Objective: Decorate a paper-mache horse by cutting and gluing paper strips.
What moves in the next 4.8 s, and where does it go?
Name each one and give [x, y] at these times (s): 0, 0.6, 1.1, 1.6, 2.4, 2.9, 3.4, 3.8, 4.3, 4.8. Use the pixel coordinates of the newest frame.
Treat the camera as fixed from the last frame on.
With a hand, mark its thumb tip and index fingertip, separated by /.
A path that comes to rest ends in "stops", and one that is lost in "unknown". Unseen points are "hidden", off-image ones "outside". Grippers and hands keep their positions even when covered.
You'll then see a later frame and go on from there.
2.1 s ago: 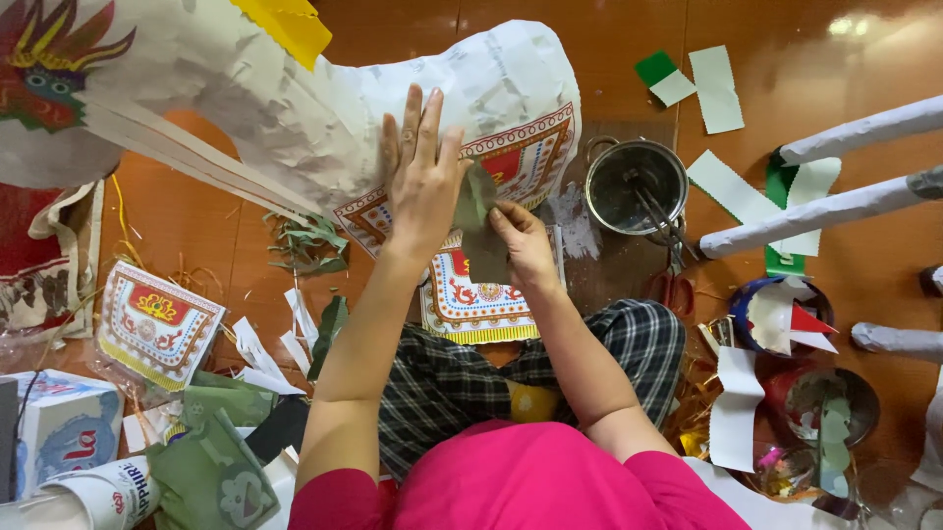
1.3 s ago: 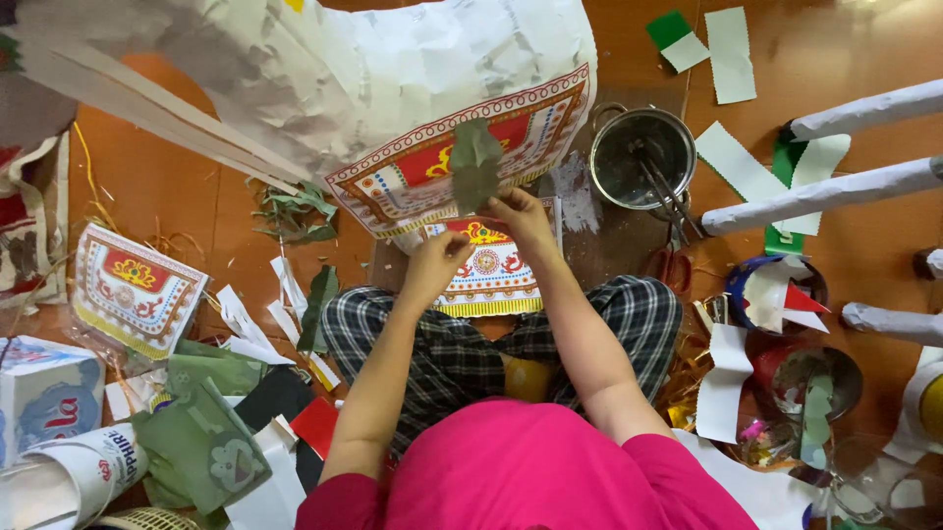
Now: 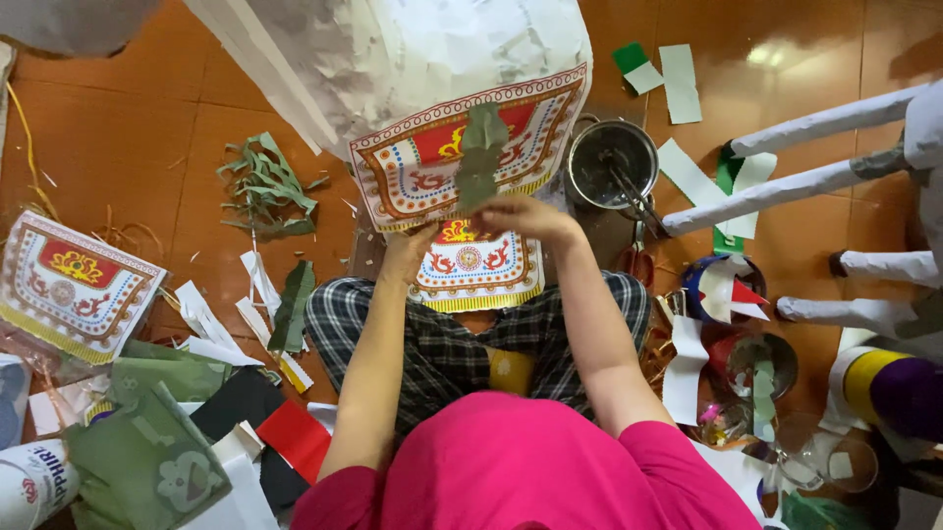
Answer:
white paper-mache horse with yellow mane: [405, 62] [405, 62] [405, 62] [405, 62] [405, 62] [405, 62] [444, 99] [477, 89] [495, 66] [471, 127]
red and white printed paper saddle: [469, 150] [471, 154] [490, 161] [509, 161] [489, 156] [494, 167] [490, 200] [555, 171] [586, 101] [525, 81]
leaf-shaped green paper strip: [479, 156] [483, 153] [498, 158] [498, 158] [498, 158] [498, 158] [512, 180] [579, 138] hidden hidden
left hand: [439, 227]/[430, 208] [445, 231]/[429, 204] [408, 219]/[400, 234] [407, 216]/[397, 240] [410, 233]/[409, 227] [412, 235]/[407, 230] [432, 268]/[415, 239] [472, 277]/[478, 269] [397, 237]/[397, 234] [416, 238]/[395, 227]
right hand: [480, 215]/[468, 210] [528, 147]/[511, 148] [564, 163]/[577, 138] [556, 155]/[555, 144] [559, 169]/[576, 142] [564, 180]/[574, 168] [450, 287]/[452, 289] [388, 163]/[426, 134] [422, 168]/[437, 127] [552, 200]/[555, 160]

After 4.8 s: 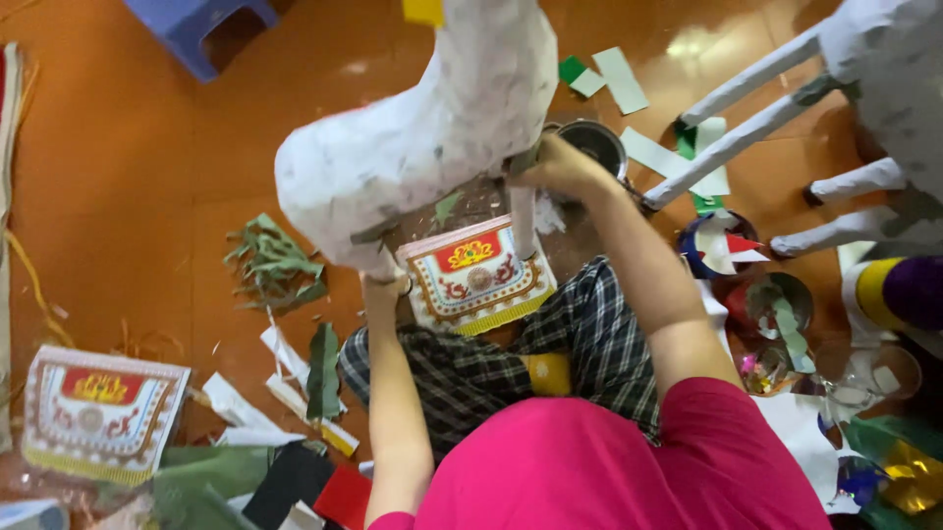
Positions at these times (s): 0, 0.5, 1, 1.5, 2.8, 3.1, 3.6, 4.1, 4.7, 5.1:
white paper-mache horse with yellow mane: [420, 140] [431, 144] [423, 151] [419, 153] [409, 162] [415, 164] [399, 177] [399, 177] [399, 167] [437, 150]
red and white printed paper saddle: [450, 80] [410, 92] [384, 107] [383, 105] hidden hidden hidden hidden hidden hidden
thin dark glue brush: [605, 176] [605, 176] [602, 173] [599, 170] [594, 72] [576, 66] [587, 188] [561, 228] [589, 251] [513, 215]
left hand: [402, 265]/[380, 260] [421, 268]/[399, 266] [420, 270]/[397, 271] [398, 274]/[390, 267] [402, 282]/[366, 269] [403, 283]/[368, 271] [366, 301]/[353, 290] [372, 318]/[373, 317] [402, 300]/[371, 276] [421, 290]/[391, 266]
right hand: [509, 188]/[502, 155] [517, 176]/[516, 132] [540, 157]/[539, 123] [609, 195]/[606, 184] [607, 164]/[605, 125] [606, 160]/[601, 125] [608, 203]/[602, 202] [565, 248]/[568, 231] [599, 257]/[589, 244] [531, 266]/[537, 254]

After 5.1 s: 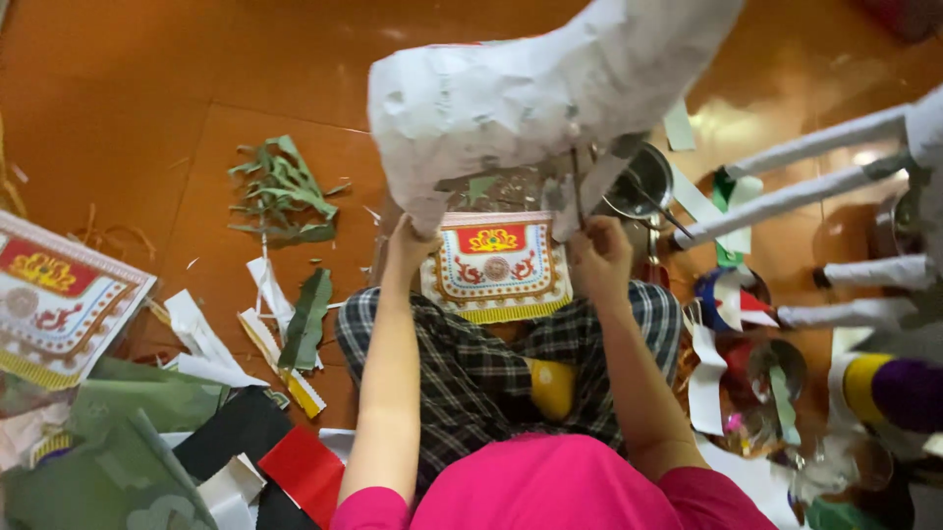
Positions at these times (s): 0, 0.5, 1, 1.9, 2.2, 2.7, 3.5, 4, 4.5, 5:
white paper-mache horse with yellow mane: [516, 103] [529, 105] [507, 91] [497, 94] [494, 89] [487, 93] [481, 100] [458, 95] [445, 156] [445, 156]
red and white printed paper saddle: hidden [494, 55] [464, 44] hidden hidden [429, 37] [410, 39] [399, 41] hidden hidden
thin dark glue brush: [576, 184] [435, 205] [556, 183] [476, 208] [547, 177] [604, 178] [643, 122] [609, 174] [603, 242] [507, 267]
left hand: [444, 244]/[419, 213] [442, 238]/[421, 214] [428, 231]/[409, 213] [428, 229]/[404, 213] [428, 228]/[405, 211] [423, 226]/[400, 209] [427, 224]/[407, 215] [421, 232]/[395, 232] [439, 279]/[432, 276] [446, 287]/[442, 279]
right hand: [575, 239]/[585, 228] [467, 241]/[465, 232] [548, 215]/[551, 203] [503, 228]/[495, 213] [558, 223]/[556, 209] [600, 195]/[605, 186] [632, 174]/[625, 164] [628, 198]/[624, 193] [620, 274]/[612, 266] [528, 286]/[521, 281]

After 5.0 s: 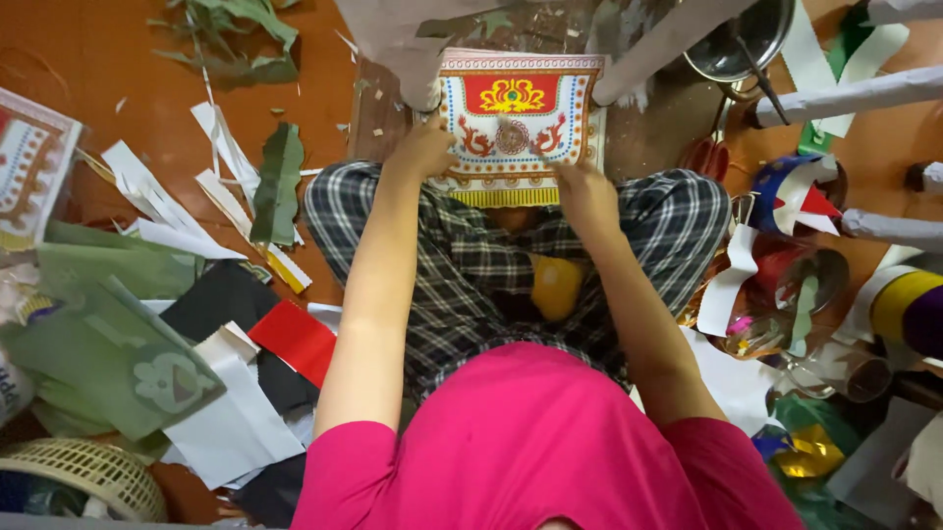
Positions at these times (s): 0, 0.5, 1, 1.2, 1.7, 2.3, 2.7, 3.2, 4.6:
thin dark glue brush: [539, 153] [530, 108] [546, 104] [552, 103] [589, 87] [639, 66] [653, 49] [737, 60] [737, 60]
scalloped green paper strip: [277, 183] [277, 183] [277, 183] [277, 183] [260, 155] [145, 205] [456, 216] [470, 186] [529, 199]
left hand: [458, 159]/[454, 146] [455, 150]/[453, 144] [461, 148]/[456, 140] [459, 144]/[453, 143] [264, 121]/[233, 110] [162, 167]/[153, 144] [449, 170]/[440, 155] [466, 174]/[472, 163] [318, 200]/[314, 187]
right hand: [561, 178]/[553, 170] [562, 142]/[553, 131] [586, 225]/[584, 223] [583, 147]/[580, 141] [683, 195]/[686, 176] [628, 73]/[644, 50] [626, 66]/[647, 39] [462, 228]/[473, 217] [522, 196]/[532, 185]

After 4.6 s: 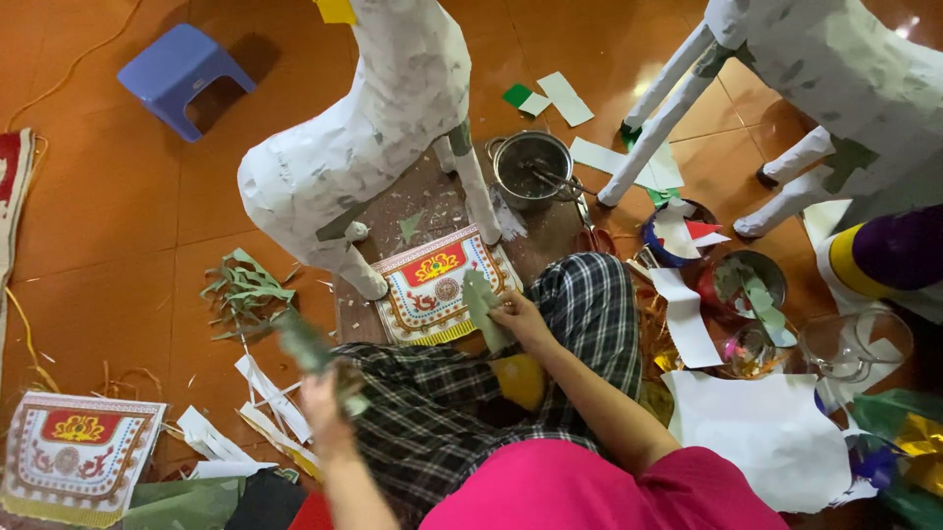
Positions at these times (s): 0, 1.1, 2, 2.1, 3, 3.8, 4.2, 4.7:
red and white printed paper saddle: [443, 289] [443, 289] [443, 289] [443, 289] [443, 289] [466, 303] [455, 320] [479, 346]
scalloped green paper strip: [483, 309] [479, 321] [473, 279] [474, 278] [464, 248] [462, 294] [464, 294] [491, 341]
dark green paper strip: [312, 353] [320, 403] stops
left hand: [339, 363]/[337, 358] [479, 303]/[470, 294] [467, 271]/[461, 249] [473, 267]/[465, 248] [474, 278]/[475, 264] [399, 317]/[395, 313] [392, 324]/[404, 329] [430, 311]/[407, 302]
right hand: [489, 315]/[493, 305] [492, 333]/[491, 314] [477, 291]/[476, 284] [478, 292]/[477, 284] [470, 300]/[465, 293] [462, 337]/[466, 335] [472, 317]/[477, 318] [477, 388]/[471, 385]

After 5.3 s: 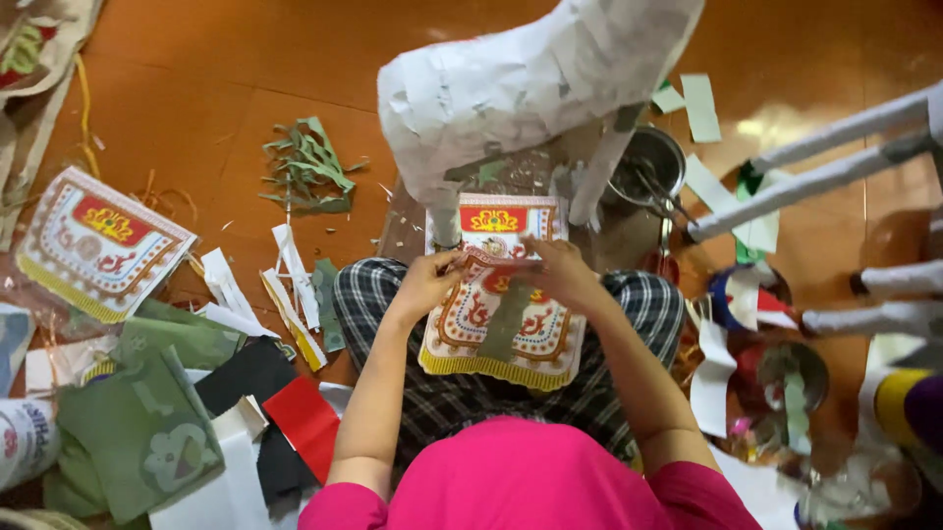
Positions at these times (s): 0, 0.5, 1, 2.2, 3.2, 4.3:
red and white printed paper saddle: [504, 317] [491, 246] [511, 159] [523, 149] [510, 169] [510, 169]
scalloped green paper strip: [505, 317] [499, 246] [512, 169] [522, 161] [511, 174] [511, 174]
left hand: [466, 275]/[468, 259] [401, 191]/[407, 193] [403, 154]/[398, 161] [532, 87]/[504, 52] [433, 109]/[401, 61] [325, 222]/[303, 199]
right hand: [514, 282]/[519, 237] [595, 213]/[597, 194] [630, 117]/[634, 120] [634, 96]/[643, 97] [672, 112]/[673, 104] [536, 214]/[517, 187]

